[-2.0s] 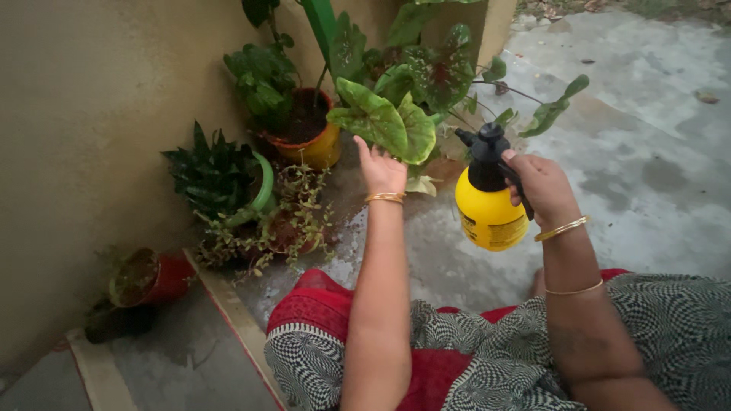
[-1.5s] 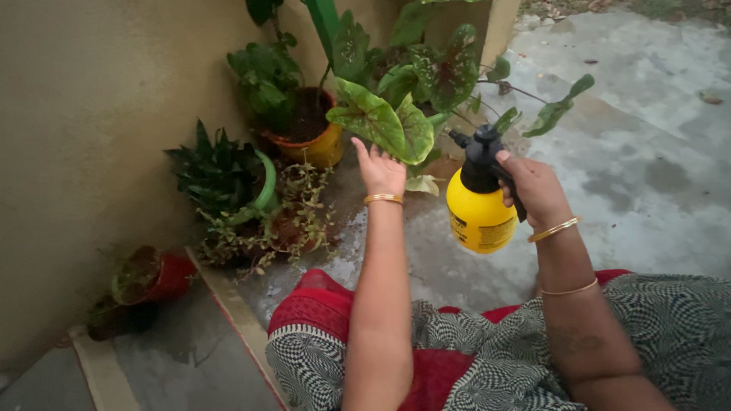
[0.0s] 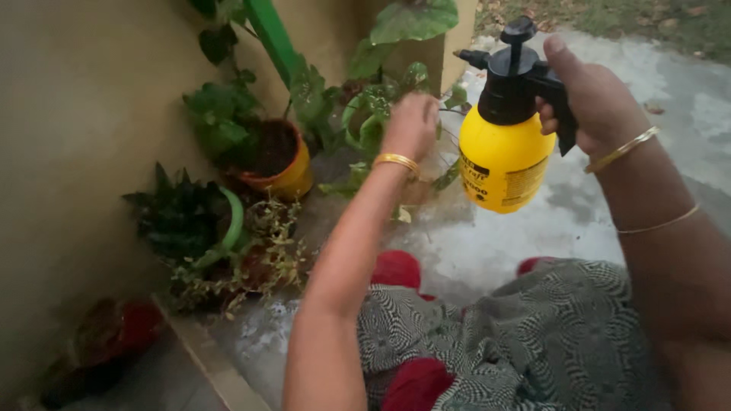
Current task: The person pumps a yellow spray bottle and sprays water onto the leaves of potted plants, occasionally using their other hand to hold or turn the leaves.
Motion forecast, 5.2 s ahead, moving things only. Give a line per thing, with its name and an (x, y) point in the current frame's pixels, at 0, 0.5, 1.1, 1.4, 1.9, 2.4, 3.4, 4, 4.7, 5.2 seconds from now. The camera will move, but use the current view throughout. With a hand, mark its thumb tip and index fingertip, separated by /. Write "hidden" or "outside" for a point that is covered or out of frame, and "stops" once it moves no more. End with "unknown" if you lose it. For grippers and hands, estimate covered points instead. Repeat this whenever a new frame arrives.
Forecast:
yellow pump spray bottle: (506, 135) (478, 160) (469, 156) (478, 156) (475, 159) (482, 155) (474, 160) (479, 159) (478, 157) (487, 160)
dark red-veined speckled leaf: (402, 87) (356, 113) (403, 117) (411, 95) (390, 115) (424, 95) (363, 97) (362, 100) stops
left hand: (433, 108)/(429, 101) (406, 132)/(384, 104) (425, 168)/(419, 146) (434, 160)/(440, 136) (390, 156)/(382, 143) (448, 158)/(453, 133) (380, 152)/(389, 126) (377, 155)/(387, 129) stops
right hand: (553, 44)/(539, 83) (492, 88)/(491, 120) (476, 87)/(480, 121) (486, 86)/(487, 119) (481, 98)/(484, 122) (491, 90)/(492, 117) (480, 100)/(483, 123) (485, 101)/(487, 123) (488, 97)/(487, 115) (496, 102)/(496, 122)

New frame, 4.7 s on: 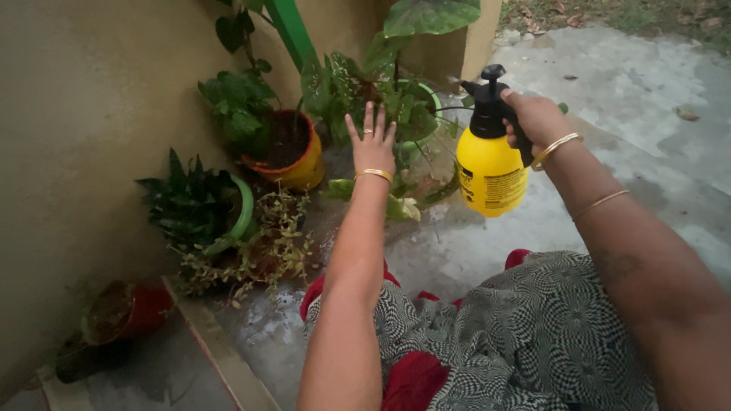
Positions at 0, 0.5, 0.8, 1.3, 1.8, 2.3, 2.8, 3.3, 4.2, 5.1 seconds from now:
yellow pump spray bottle: (491, 153) (500, 157) (498, 160) (493, 163) (493, 164) (483, 158) (493, 156) (503, 160) (474, 154) (458, 172)
dark red-veined speckled leaf: (368, 87) (367, 88) (368, 90) (374, 95) (369, 98) (371, 94) (373, 89) (377, 84) (388, 91) (427, 100)
left hand: (384, 148)/(393, 123) (384, 148)/(394, 123) (383, 151)/(396, 125) (386, 152)/(396, 129) (376, 155)/(391, 128) (382, 155)/(394, 126) (388, 164)/(392, 127) (390, 163)/(393, 126) (392, 154)/(407, 129) (439, 130)/(435, 123)
right hand: (505, 91)/(503, 110) (513, 96)/(512, 117) (511, 100)/(512, 122) (505, 106)/(506, 131) (502, 110)/(505, 132) (497, 105)/(498, 126) (508, 101)/(508, 125) (518, 103)/(520, 128) (490, 98)/(492, 119) (479, 110)/(479, 135)

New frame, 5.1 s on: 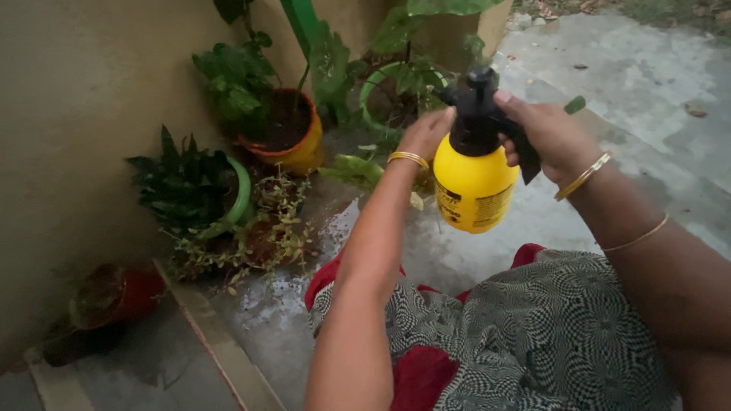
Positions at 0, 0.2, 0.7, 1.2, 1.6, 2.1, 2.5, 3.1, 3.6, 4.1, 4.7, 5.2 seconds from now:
yellow pump spray bottle: (474, 163) (473, 164) (476, 162) (498, 161) (504, 150) (521, 141) (515, 147) (492, 167) (504, 154) (511, 162) (482, 157) (485, 153)
dark red-veined speckled leaf: (440, 82) (435, 80) (431, 81) (404, 83) (422, 78) (449, 71) (388, 74) (393, 74) (427, 79) (356, 81) stops
left hand: (451, 115)/(446, 108) (444, 124)/(444, 112) (440, 126)/(420, 110) (384, 98)/(377, 99) (458, 99)/(457, 79) (503, 114)/(504, 80) (414, 137)/(420, 106) (398, 144)/(402, 113) (466, 143)/(475, 119) (386, 118)/(410, 87) (377, 127)/(387, 102) (375, 130)/(388, 104)
right hand: (503, 96)/(498, 124) (489, 106)/(488, 128) (500, 99)/(494, 127) (520, 93)/(512, 126) (537, 74)/(524, 111) (576, 64)/(550, 102) (544, 82)/(538, 108) (501, 109)/(500, 132) (526, 91)/(519, 115) (523, 102)/(519, 127) (491, 102)/(491, 127) (498, 99)/(495, 124)

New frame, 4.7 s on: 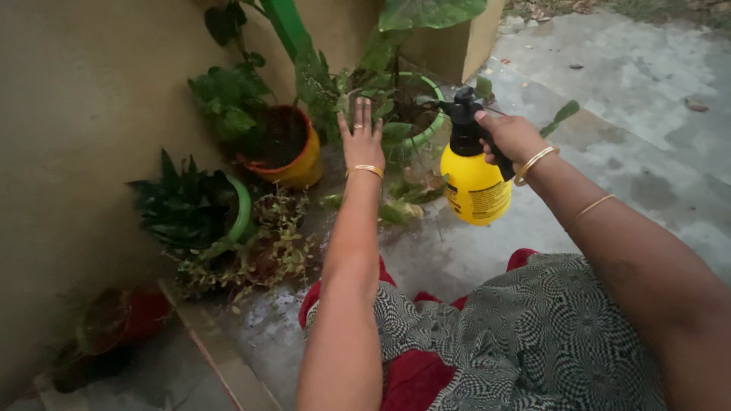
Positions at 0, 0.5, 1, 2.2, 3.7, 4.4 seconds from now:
yellow pump spray bottle: (474, 167) (478, 163) (484, 164) (482, 174) (489, 179) (491, 182)
dark red-veined speckled leaf: (348, 96) (350, 96) (351, 96) (355, 100) (357, 98) (413, 99)
left hand: (370, 141)/(378, 116) (368, 144)/(380, 118) (369, 144)/(380, 117) (373, 148)/(384, 121) (374, 147)/(384, 120) (446, 159)/(466, 150)
right hand: (479, 112)/(481, 136) (486, 109)/(486, 133) (490, 110)/(490, 132) (483, 125)/(486, 146) (485, 129)/(490, 152) (492, 130)/(496, 155)

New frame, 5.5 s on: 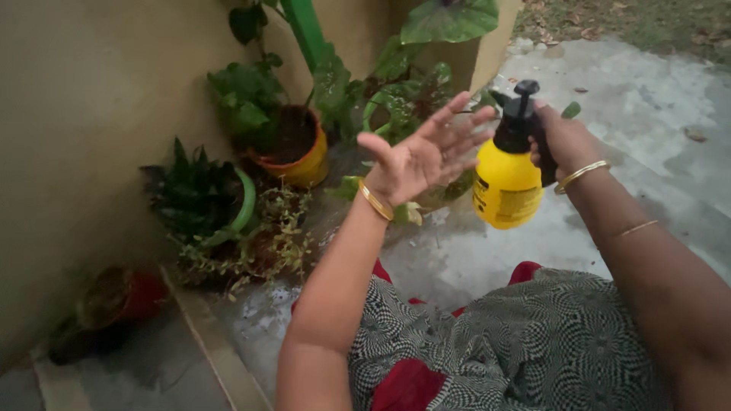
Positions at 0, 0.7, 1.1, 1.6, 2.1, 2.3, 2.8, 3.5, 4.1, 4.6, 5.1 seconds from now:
yellow pump spray bottle: (508, 168) (515, 131) (502, 133) (493, 157) (490, 169) (487, 176) (479, 178) (495, 230) (487, 229) (491, 209) (491, 209)
large light green caladium leaf: (348, 190) (348, 190) (348, 190) (348, 190) (348, 190) (348, 190) (348, 190) (348, 190) (348, 190) (381, 189) (365, 187)
dark red-veined speckled leaf: (423, 95) (423, 95) (423, 95) (423, 95) (417, 101) (372, 103) (366, 118) (423, 97) stops
pale yellow wilted leaf: (412, 213) (412, 213) (412, 213) (412, 213) (412, 213) (412, 213) (412, 213) (412, 213) (412, 213) (365, 195) (386, 172)
left hand: (353, 134)/(464, 96) (412, 117)/(448, 123) (420, 118)/(444, 119) (411, 123)/(429, 128) (413, 127)/(400, 115) (367, 118)/(354, 118) (367, 133)/(350, 134) (386, 161)/(368, 148) (453, 261)/(446, 257) (426, 207)/(423, 209) (401, 189)/(411, 194)
right hand: (541, 103)/(533, 127) (559, 78)/(550, 95) (543, 81)/(535, 101) (518, 100)/(512, 117) (510, 109)/(506, 142) (500, 118)/(492, 139) (490, 128)/(492, 154) (492, 183)/(498, 208) (508, 208)/(507, 226) (450, 198)/(458, 201) (431, 210)/(432, 209)

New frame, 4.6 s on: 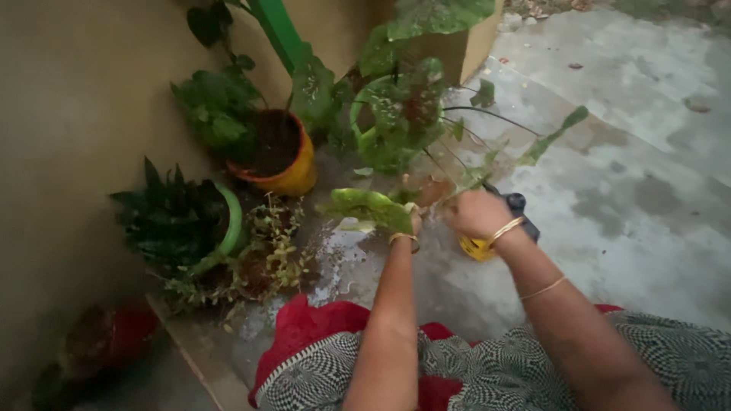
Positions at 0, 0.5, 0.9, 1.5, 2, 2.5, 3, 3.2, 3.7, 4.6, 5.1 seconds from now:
large light green caladium leaf: (372, 208) (351, 200) (346, 165) (340, 169) (348, 172) (350, 171) (350, 171) (355, 180) (366, 179) (372, 165) (366, 200)
pale yellow wilted leaf: (356, 225) (379, 203) (400, 183) (385, 194) (394, 197) (398, 198) (400, 197) (408, 191) (422, 182) (453, 138) (462, 187)
left hand: (420, 214)/(418, 216) (393, 197)/(403, 201) (364, 162)/(381, 160) (341, 171)/(353, 166) (349, 173)/(360, 168) (351, 170)/(365, 167) (353, 171)/(363, 165) (357, 168)/(370, 163) (362, 161)/(384, 150) (372, 157)/(392, 147) (345, 184)/(353, 187)
right hand: (448, 215)/(457, 216) (426, 217)/(426, 215) (402, 183)/(400, 175) (400, 177)/(395, 167) (407, 158)/(401, 153) (409, 164)/(404, 155) (410, 174)/(411, 167) (436, 197)/(428, 184) (520, 134)/(526, 126) (470, 108)/(469, 100) (493, 140)/(494, 129)

